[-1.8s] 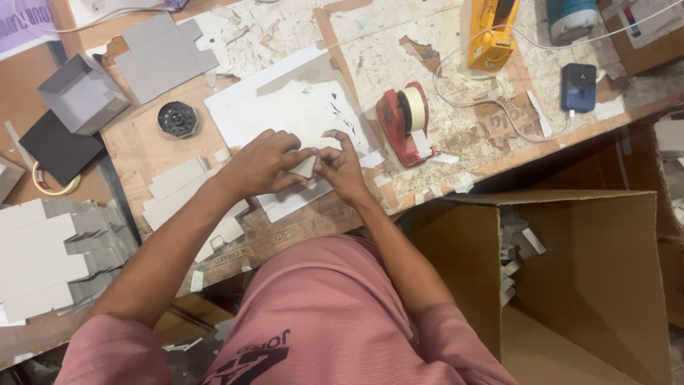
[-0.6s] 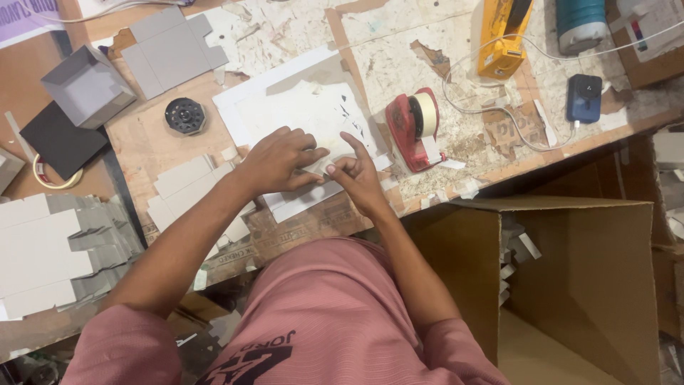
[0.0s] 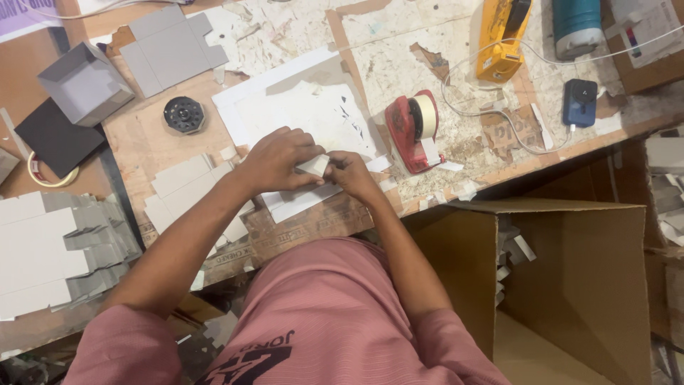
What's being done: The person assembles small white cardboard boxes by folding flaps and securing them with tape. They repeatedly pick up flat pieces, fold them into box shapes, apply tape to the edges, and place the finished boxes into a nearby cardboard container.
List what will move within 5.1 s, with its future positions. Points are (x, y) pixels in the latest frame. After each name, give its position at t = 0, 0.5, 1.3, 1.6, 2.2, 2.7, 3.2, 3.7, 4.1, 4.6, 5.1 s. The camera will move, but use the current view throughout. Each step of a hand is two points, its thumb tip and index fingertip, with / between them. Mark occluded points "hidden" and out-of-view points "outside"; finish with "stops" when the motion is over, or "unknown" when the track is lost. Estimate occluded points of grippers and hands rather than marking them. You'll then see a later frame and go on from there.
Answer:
small white cardboard box: (311, 168) (307, 147) (312, 166) stops
left hand: (320, 185)/(322, 153) (309, 196)/(310, 191) (311, 178)/(318, 153) stops
right hand: (321, 165)/(318, 161) (340, 163)/(349, 132) (431, 141)/(448, 131) (439, 143)/(436, 142) (457, 182)/(463, 183) (440, 145)/(464, 131) (464, 179)/(490, 171) (347, 155)/(364, 118) (359, 171)/(369, 134) (354, 170)/(365, 128) (336, 162)/(356, 127)

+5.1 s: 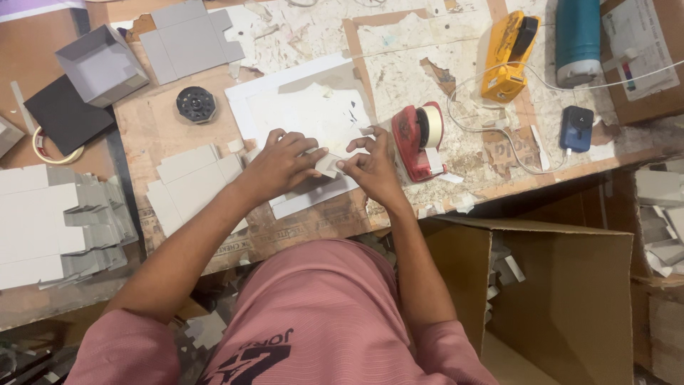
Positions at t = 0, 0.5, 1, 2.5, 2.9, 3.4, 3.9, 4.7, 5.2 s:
small white cardboard box: (322, 167) (322, 166) (320, 178) (330, 183) (329, 182) (386, 180) (501, 296) stops
white cardboard box blank: (196, 192) (196, 192) (196, 192) (196, 192) (196, 192) (196, 192) (203, 192) (279, 163) (318, 184)
left hand: (316, 177)/(325, 153) (316, 177)/(325, 151) (327, 162)/(308, 134) (336, 197)/(341, 166) (330, 201)/(336, 170) (325, 211)/(333, 191) (253, 211)/(244, 150) (273, 168)/(256, 152) (329, 173)/(319, 163)
right hand: (341, 162)/(363, 130) (332, 161)/(340, 140) (318, 205)/(345, 161) (342, 181)/(346, 195) (348, 180)/(348, 170) (386, 211)/(423, 182) (514, 291)/(554, 304) (304, 164)/(310, 141) (334, 192)/(331, 163)

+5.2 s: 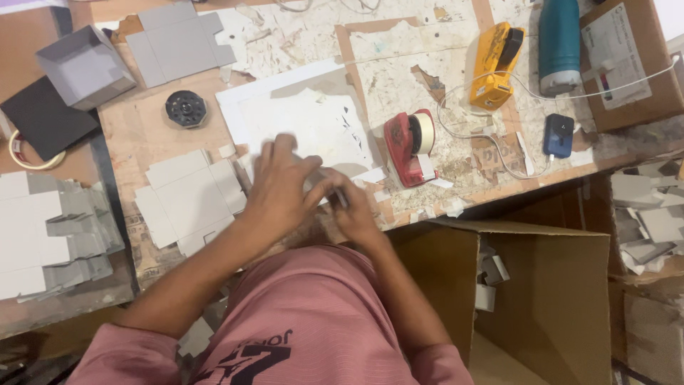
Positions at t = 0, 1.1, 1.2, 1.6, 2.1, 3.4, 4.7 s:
white cardboard box blank: (315, 187) (329, 151) (327, 148) (320, 147) (313, 150) (317, 160) (316, 159)
left hand: (326, 176)/(316, 167) (319, 154)/(321, 119) (303, 149)/(300, 111) (290, 160)/(285, 126) (315, 166)/(320, 135) (316, 172)/(320, 143) (316, 171)/(320, 143)
right hand: (329, 196)/(326, 167) (335, 162)/(343, 138) (344, 150)/(357, 127) (335, 153)/(338, 130) (319, 169)/(325, 133) (442, 164)/(436, 167) (426, 163)/(426, 170)

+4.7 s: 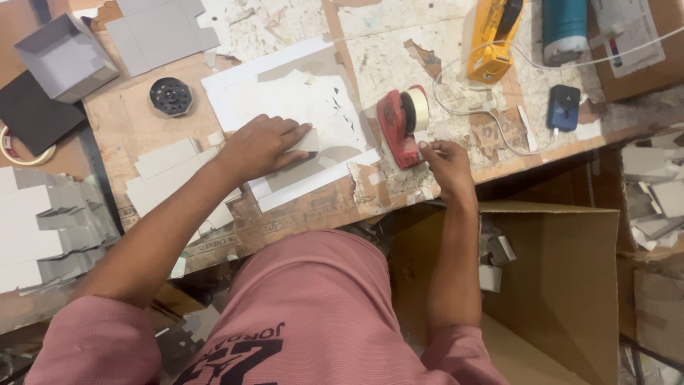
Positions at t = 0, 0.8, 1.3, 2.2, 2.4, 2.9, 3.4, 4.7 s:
white cardboard box blank: (300, 144) (303, 143) (300, 143) (297, 143) (296, 140) (294, 141) (294, 141) (306, 161)
left hand: (304, 157)/(308, 128) (305, 156)/(308, 126) (304, 156)/(307, 125) (301, 155)/(305, 126) (300, 154)/(303, 126) (297, 156)/(302, 126) (296, 159)/(299, 128) (302, 183)/(320, 154)
right hand: (422, 144)/(422, 152) (422, 155)/(458, 127) (428, 161)/(473, 131) (347, 147)/(351, 151) (327, 129)/(339, 76) (308, 135)/(303, 78) (306, 137)/(311, 83) (316, 169)/(350, 121)

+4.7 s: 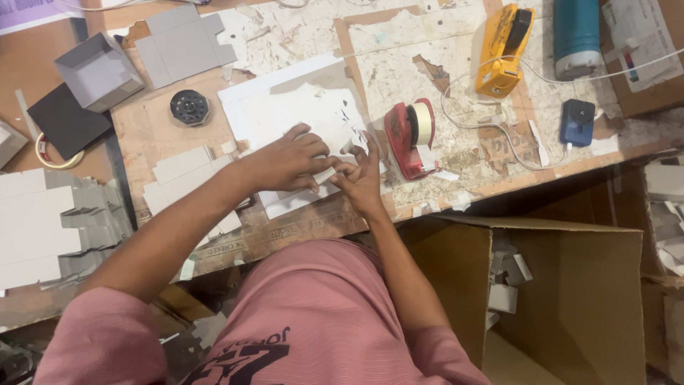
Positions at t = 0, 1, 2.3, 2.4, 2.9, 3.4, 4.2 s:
white cardboard box blank: (320, 171) (330, 173) (332, 169) (329, 170) (328, 170) (326, 168) (337, 167)
left hand: (315, 192)/(333, 165) (325, 186)/(335, 160) (324, 188)/(342, 146) (323, 189)/(340, 147) (323, 188)/(340, 144) (322, 185)/(333, 154) (330, 180)/(341, 150)
right hand: (329, 179)/(364, 134) (345, 177)/(380, 143) (346, 154)/(345, 151) (338, 165)/(350, 150) (339, 168)/(352, 154) (337, 172)/(353, 153) (340, 182)/(368, 143)

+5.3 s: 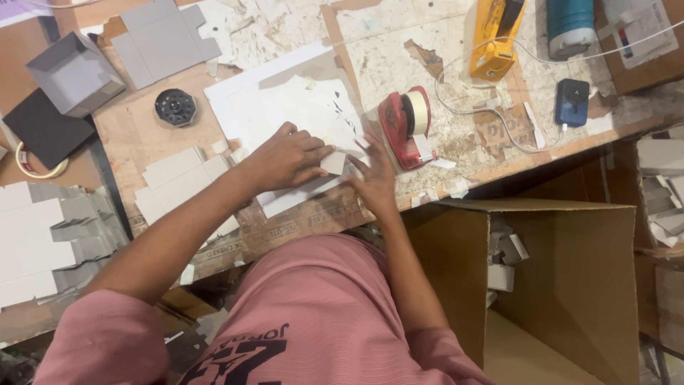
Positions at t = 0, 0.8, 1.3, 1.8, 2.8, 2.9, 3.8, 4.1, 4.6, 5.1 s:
white cardboard box blank: (328, 164) (328, 166) (330, 166) (323, 188) stops
left hand: (324, 175)/(331, 149) (324, 178)/(332, 151) (324, 178)/(335, 150) (334, 161)/(313, 147) (329, 200)/(338, 170) (329, 200)/(339, 170) (331, 197)/(339, 170) (332, 196)/(337, 168) (327, 197)/(335, 170) (326, 198)/(335, 171)
right hand: (346, 169)/(363, 139) (338, 162)/(359, 120) (340, 166)/(338, 153) (335, 208)/(342, 181) (345, 186)/(344, 165) (343, 186)/(343, 167) (428, 141)/(423, 147) (434, 150)/(425, 149) (414, 191)/(429, 162) (337, 190)/(350, 165)

